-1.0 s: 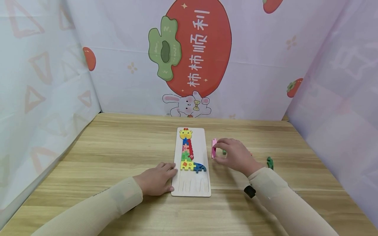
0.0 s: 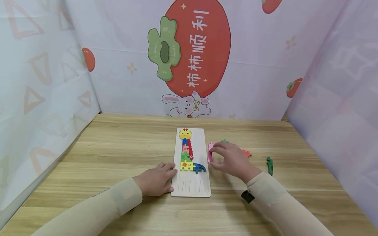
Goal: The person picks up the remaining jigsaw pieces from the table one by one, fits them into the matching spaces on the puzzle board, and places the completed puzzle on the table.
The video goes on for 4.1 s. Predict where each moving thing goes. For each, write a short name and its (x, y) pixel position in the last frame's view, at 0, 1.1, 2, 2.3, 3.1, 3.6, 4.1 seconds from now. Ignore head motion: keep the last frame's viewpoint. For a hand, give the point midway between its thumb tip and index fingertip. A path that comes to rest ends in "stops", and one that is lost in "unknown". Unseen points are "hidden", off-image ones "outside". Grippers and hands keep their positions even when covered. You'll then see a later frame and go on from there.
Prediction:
pink giraffe leg puzzle piece: (210, 152) (206, 155) (201, 158) (199, 158) (194, 162) (191, 164) (188, 165)
right hand: (210, 160) (206, 163) (200, 166) (198, 167) (193, 170) (190, 171) (188, 173)

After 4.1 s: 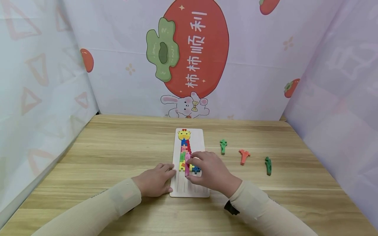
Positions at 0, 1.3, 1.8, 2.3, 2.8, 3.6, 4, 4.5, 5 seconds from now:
pink giraffe leg puzzle piece: (187, 165) (183, 169) (183, 172) (182, 175) (182, 175) (181, 176) stops
right hand: (187, 174) (182, 176) (182, 180) (181, 182) (181, 184) (180, 185) stops

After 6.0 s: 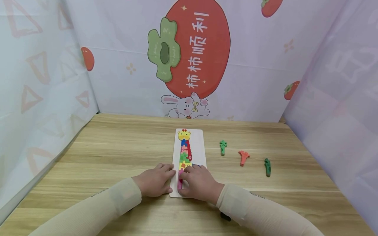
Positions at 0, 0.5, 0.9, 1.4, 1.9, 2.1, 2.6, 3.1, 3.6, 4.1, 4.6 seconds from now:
right hand: (178, 188) (178, 188) (178, 188) (178, 188) (178, 188) (178, 188) (178, 189) (179, 188) (179, 183) (180, 178) (182, 172)

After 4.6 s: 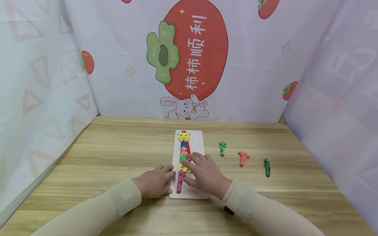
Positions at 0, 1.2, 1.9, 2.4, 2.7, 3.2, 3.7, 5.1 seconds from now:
right hand: (182, 173) (191, 166) (197, 164) (199, 161) (200, 159) (204, 157) (207, 155) (215, 152)

